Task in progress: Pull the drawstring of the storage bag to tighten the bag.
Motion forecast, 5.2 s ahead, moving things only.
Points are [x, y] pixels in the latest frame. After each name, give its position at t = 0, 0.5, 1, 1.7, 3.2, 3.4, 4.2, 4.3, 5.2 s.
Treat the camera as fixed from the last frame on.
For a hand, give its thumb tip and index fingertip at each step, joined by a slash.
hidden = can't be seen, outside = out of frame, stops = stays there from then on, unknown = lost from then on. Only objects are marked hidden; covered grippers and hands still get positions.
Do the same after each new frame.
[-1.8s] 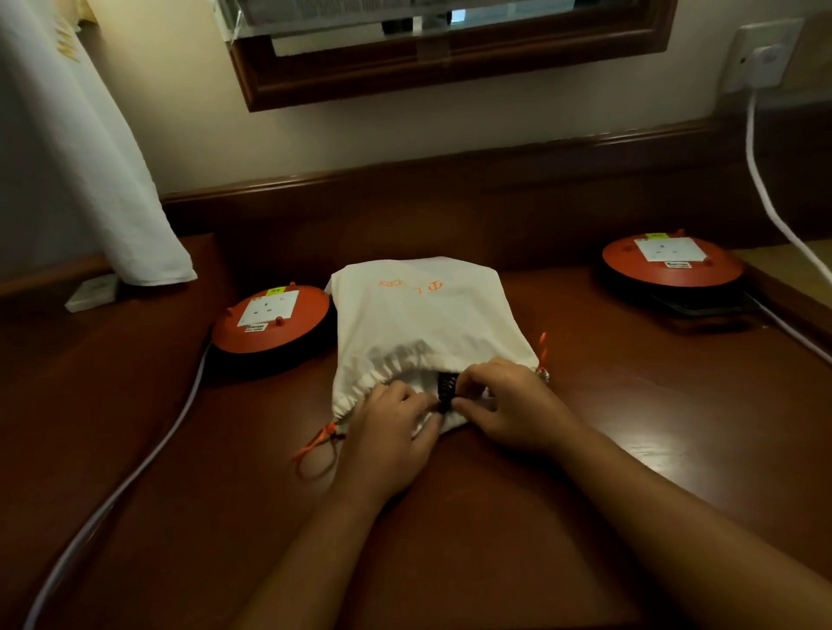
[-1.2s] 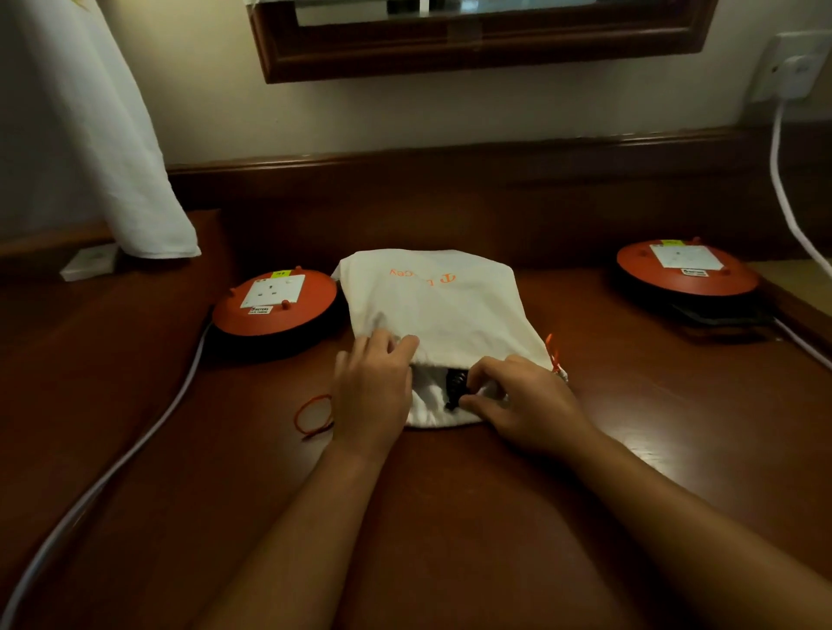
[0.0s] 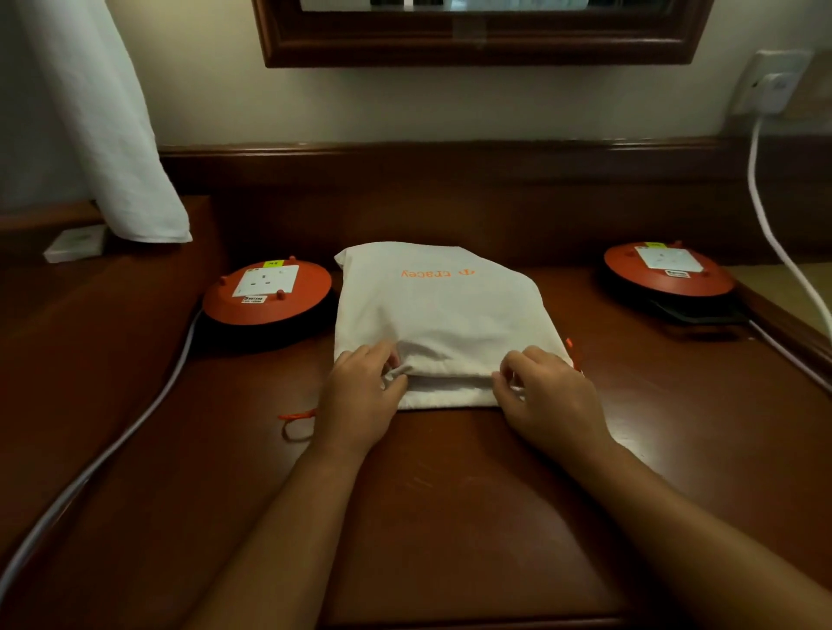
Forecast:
white drawstring storage bag: [445, 321] [452, 320] [449, 325] [445, 313] [456, 305] [456, 304] [469, 315] [473, 316] [465, 291]
left hand: [401, 375]/[395, 373] [453, 350]/[438, 319] [459, 309]/[450, 288] [493, 308]/[473, 281] [413, 366]/[403, 363] [411, 365]/[399, 369] [335, 397]/[333, 406] [341, 401]/[338, 400] [454, 364]/[453, 341]
right hand: [498, 374]/[508, 382] [523, 309]/[517, 301] [499, 275]/[496, 255] [510, 291]/[525, 303] [456, 371]/[440, 344] [456, 370]/[447, 341] [570, 370]/[591, 373] [575, 368]/[595, 373] [489, 367]/[483, 342]

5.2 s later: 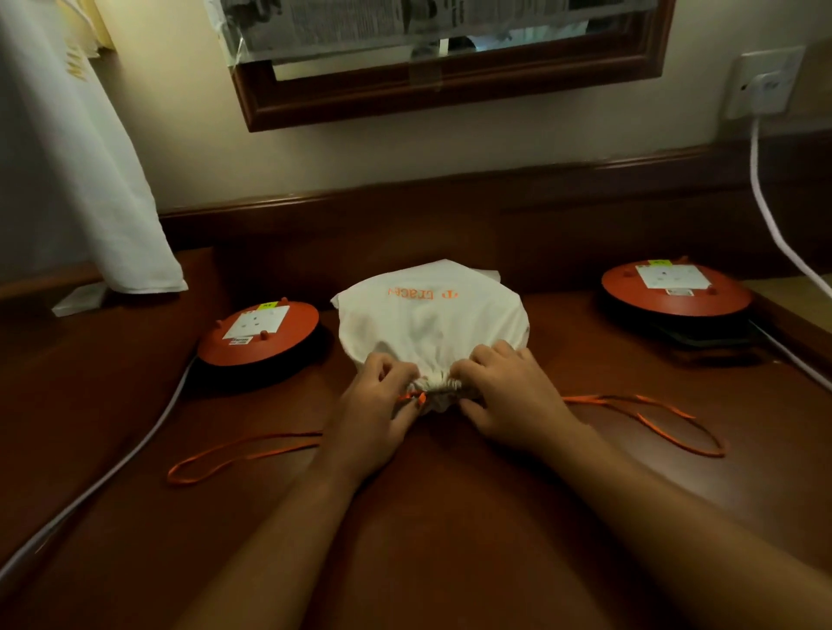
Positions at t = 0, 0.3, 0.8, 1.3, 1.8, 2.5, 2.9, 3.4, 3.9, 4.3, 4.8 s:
white drawstring storage bag: [432, 325] [431, 321] [426, 325] [417, 312] [419, 327] [420, 328] [427, 333] [428, 340] [436, 339] [441, 340] [437, 346]
left hand: [421, 401]/[419, 377] [402, 389]/[403, 364] [387, 399]/[390, 379] [386, 394]/[386, 380] [365, 411]/[362, 408] [341, 391]/[333, 397] [282, 406]/[268, 414] [366, 452]/[386, 449] [399, 440]/[402, 436] [372, 385]/[369, 384] [354, 420]/[364, 412]
right hand: [460, 403]/[456, 376] [443, 382]/[449, 371] [423, 385]/[412, 366] [410, 379]/[425, 372] [445, 403]/[456, 394] [467, 392]/[476, 400] [529, 365]/[539, 371] [490, 409]/[490, 405] [496, 400]/[492, 391] [509, 383]/[516, 383] [500, 396]/[514, 392]

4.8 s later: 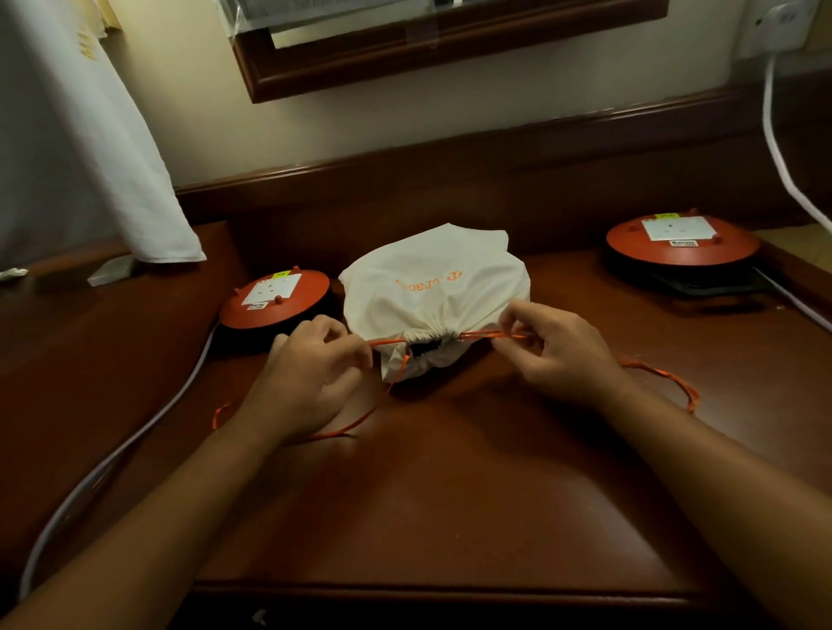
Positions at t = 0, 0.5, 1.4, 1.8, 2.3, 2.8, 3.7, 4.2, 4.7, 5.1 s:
white drawstring storage bag: [435, 296] [434, 297] [436, 307] [435, 308] [433, 312] [451, 295] [463, 277] [462, 274] [461, 279] [462, 286]
left hand: [361, 365]/[371, 359] [353, 345]/[357, 362] [339, 377]/[329, 390] [329, 380]/[321, 394] [376, 333]/[358, 313] [418, 315]/[398, 291] [427, 291]/[409, 272] [412, 293]/[386, 282] [417, 340]/[411, 344] [362, 344]/[374, 355]
right hand: [496, 340]/[509, 336] [505, 329]/[505, 332] [527, 331]/[542, 332] [544, 333]/[558, 337] [489, 320]/[488, 293] [482, 325]/[486, 302] [487, 307]/[493, 282] [496, 302]/[522, 300] [498, 325]/[508, 348] [516, 317]/[524, 336]

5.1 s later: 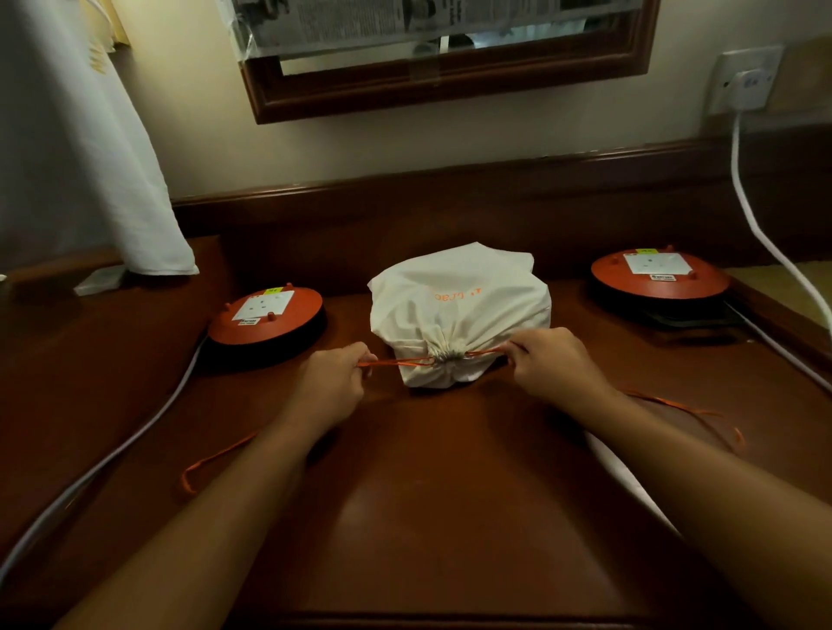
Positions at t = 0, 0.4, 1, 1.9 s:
left hand: [357, 364]/[368, 376] [394, 406]/[392, 341] [456, 427]/[432, 374] [403, 372]/[397, 375]
right hand: [508, 342]/[516, 362] [485, 378]/[490, 363] [473, 420]/[485, 374] [485, 366]/[499, 374]

